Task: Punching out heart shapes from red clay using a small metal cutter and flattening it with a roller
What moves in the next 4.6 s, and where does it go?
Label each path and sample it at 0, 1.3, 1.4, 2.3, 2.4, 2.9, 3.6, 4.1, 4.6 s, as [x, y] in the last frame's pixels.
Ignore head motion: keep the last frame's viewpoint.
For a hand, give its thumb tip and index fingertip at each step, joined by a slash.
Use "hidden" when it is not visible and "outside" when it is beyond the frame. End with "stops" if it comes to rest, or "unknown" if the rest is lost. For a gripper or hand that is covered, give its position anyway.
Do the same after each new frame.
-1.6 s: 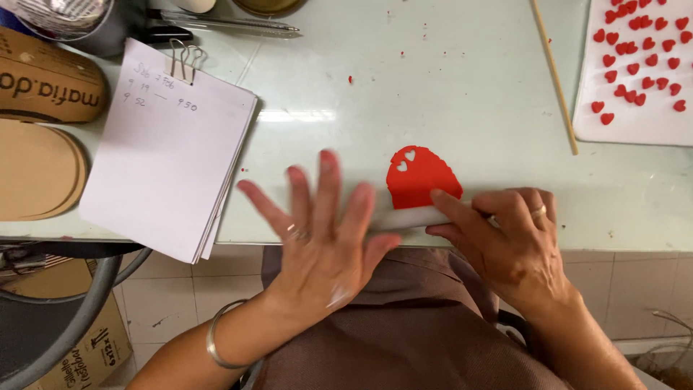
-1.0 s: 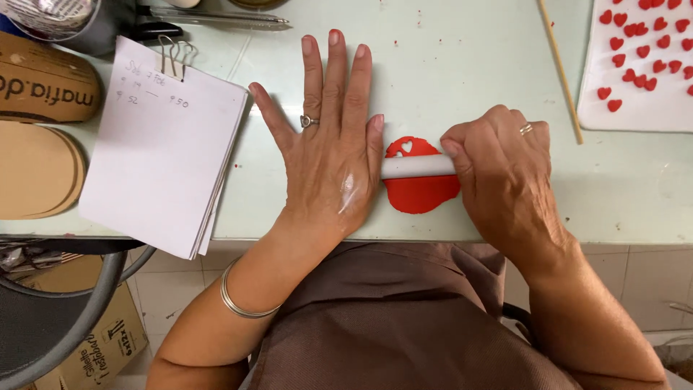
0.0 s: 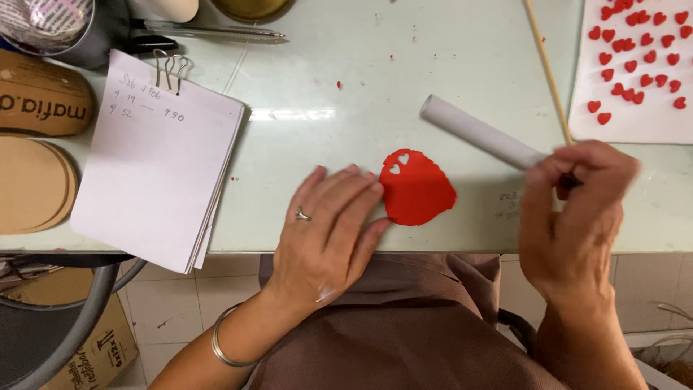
small metal cutter: hidden [381, 184] [382, 183] [369, 184] [365, 186] [369, 186] [394, 170] [452, 153] [462, 177]
small red clay heart: hidden hidden hidden hidden hidden hidden [381, 173] [381, 173] [392, 186]
left hand: [387, 220]/[380, 187] [373, 245]/[371, 213] [373, 245]/[371, 213] [369, 244]/[370, 213] [370, 243]/[368, 211] [368, 243]/[368, 214] [380, 245]/[374, 211] [361, 196]/[356, 162] [375, 178]/[381, 177]
right hand: [544, 168]/[568, 155] [418, 179]/[383, 186] [410, 182]/[390, 191] [395, 193]/[405, 211] [383, 205]/[394, 209] [389, 198]/[391, 209] [412, 171]/[411, 177] [471, 160]/[452, 141] [471, 175]/[449, 165]

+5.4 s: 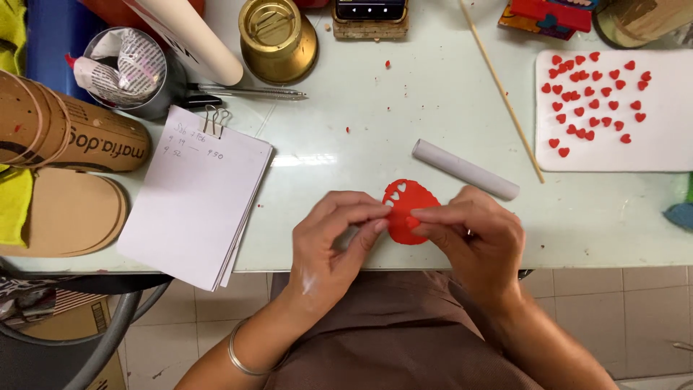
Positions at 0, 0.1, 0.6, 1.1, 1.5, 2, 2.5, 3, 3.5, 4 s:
small metal cutter: [462, 218] [463, 221] [470, 238] [539, 219] [550, 193] [564, 161] [481, 175] [406, 187] [409, 188] [426, 179]
small red clay heart: [412, 221] [407, 223] [407, 227] [472, 196] [548, 128] stops
left hand: [383, 223]/[389, 207] [387, 224]/[399, 217] [403, 236]/[408, 233] [410, 236]/[417, 231] [399, 234]/[406, 231] [360, 230]/[360, 222] stops
right hand: [413, 224]/[416, 208] [406, 224]/[411, 211] [410, 238]/[413, 216] [495, 190]/[480, 204] [557, 121]/[557, 119] [562, 164]/[556, 150] [428, 188]/[416, 188] [425, 187]/[423, 200] [419, 186]/[423, 197] [437, 183]/[452, 186]

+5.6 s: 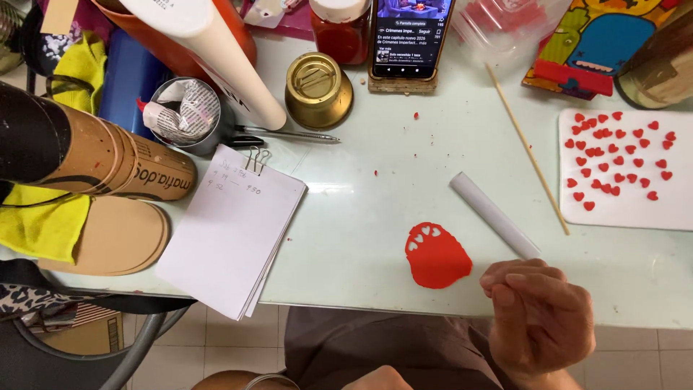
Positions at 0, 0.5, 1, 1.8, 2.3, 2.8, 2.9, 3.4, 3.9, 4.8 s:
small metal cutter: hidden hidden hidden [477, 249] [484, 259] [491, 269] [488, 265] [510, 268] [531, 272] hidden
small red clay heart: hidden hidden hidden hidden [439, 251] [440, 251] [442, 253] [440, 255] [477, 258] [609, 204]
right hand: [505, 282]/[519, 283] [508, 291]/[524, 295] [496, 371]/outside [491, 253]/[476, 238] [451, 256]/[439, 245] [449, 257]/[443, 253] [451, 253]/[445, 256] [450, 255]/[443, 264] [477, 256]/[474, 258] [619, 202]/[624, 199]

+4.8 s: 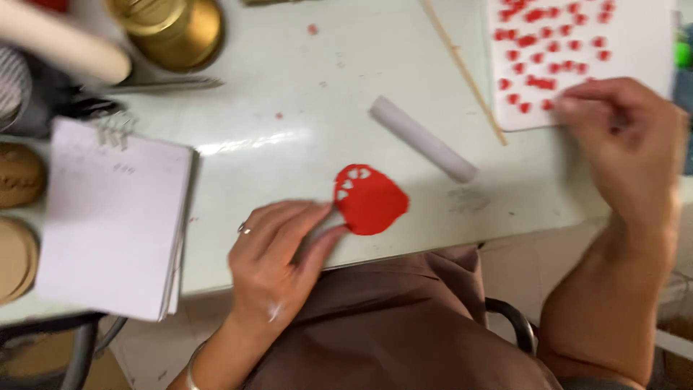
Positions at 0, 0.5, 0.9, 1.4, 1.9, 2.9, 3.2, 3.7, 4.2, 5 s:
white plastic roller: [423, 140] [424, 133] [415, 146] [415, 146] [428, 116] [427, 101] stops
flat red clay sheet: [369, 199] [369, 199] [370, 199] [370, 209] [378, 217] [365, 170] stops
small metal cutter: hidden hidden hidden hidden hidden hidden hidden hidden [469, 167] [435, 181]
left hand: [344, 228]/[326, 208] [367, 230]/[329, 184] [349, 219]/[335, 183] [349, 209]/[341, 184] [354, 208]/[369, 183] [353, 214]/[342, 173] [364, 208]/[346, 169] [364, 213]/[350, 169] [387, 250]/[375, 197] [397, 241]/[371, 196]
right hand: [555, 102]/[561, 97] [447, 154]/[463, 137] [397, 174]/[377, 163] [373, 184]/[366, 177] [417, 124]/[426, 94] [408, 214]/[411, 188] [397, 193]/[381, 179] [393, 200]/[393, 181] [455, 168]/[452, 163] [421, 187]/[430, 172]

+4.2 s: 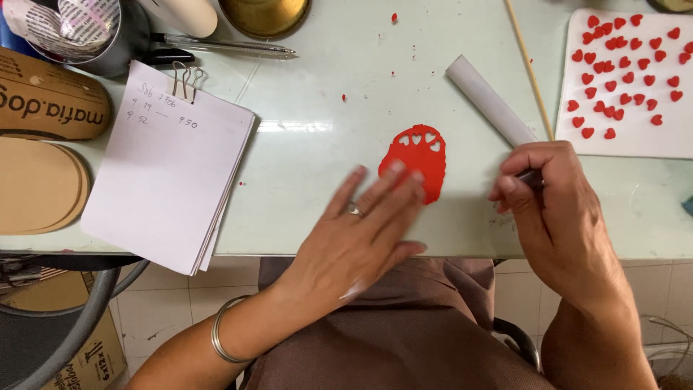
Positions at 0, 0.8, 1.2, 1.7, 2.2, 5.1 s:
small metal cutter: [528, 179] [491, 186] hidden hidden hidden hidden
left hand: [426, 246]/[425, 192] [436, 239]/[421, 190] [392, 225]/[377, 191] [387, 220]/[378, 187] [386, 219]/[377, 187] [443, 382]/[457, 356]
right hand: [514, 177]/[510, 172] [474, 189]/[488, 176] [439, 171]/[430, 162] [414, 149]/[399, 154] [405, 155]/[391, 156] [470, 274]/[471, 246]

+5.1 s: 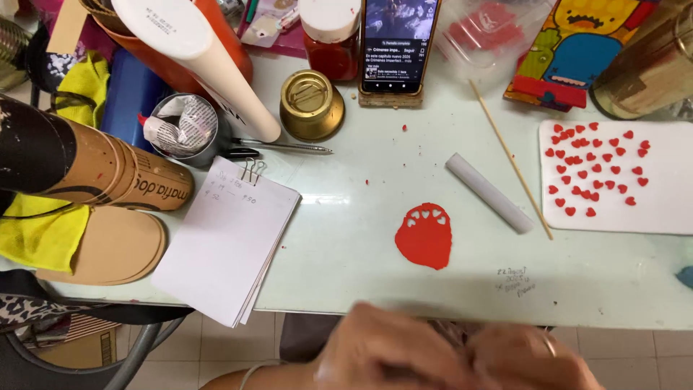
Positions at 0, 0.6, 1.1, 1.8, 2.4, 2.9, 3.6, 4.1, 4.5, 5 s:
small metal cutter: hidden [435, 277] [433, 263] hidden hidden hidden [615, 236] [500, 265] [420, 293] [365, 320]
small red clay heart: hidden hidden hidden [425, 252] [420, 255] [463, 250] [558, 215] stops
left hand: outside/[465, 383] [422, 288]/[432, 267] [418, 270]/[429, 256] [415, 259]/[415, 252] [414, 261]/[416, 251] [417, 264]/[418, 268] outside [391, 342]/[445, 347] [372, 267]/[401, 229] [379, 273]/[400, 232]
right hand: [485, 338]/[483, 311] [454, 286]/[444, 270] [448, 269]/[439, 256] [451, 251]/[428, 244] [430, 259]/[427, 257] [478, 252]/[471, 249] [597, 248]/[618, 224] [486, 270]/[491, 256] [423, 297]/[430, 298] [381, 336]/[380, 334]

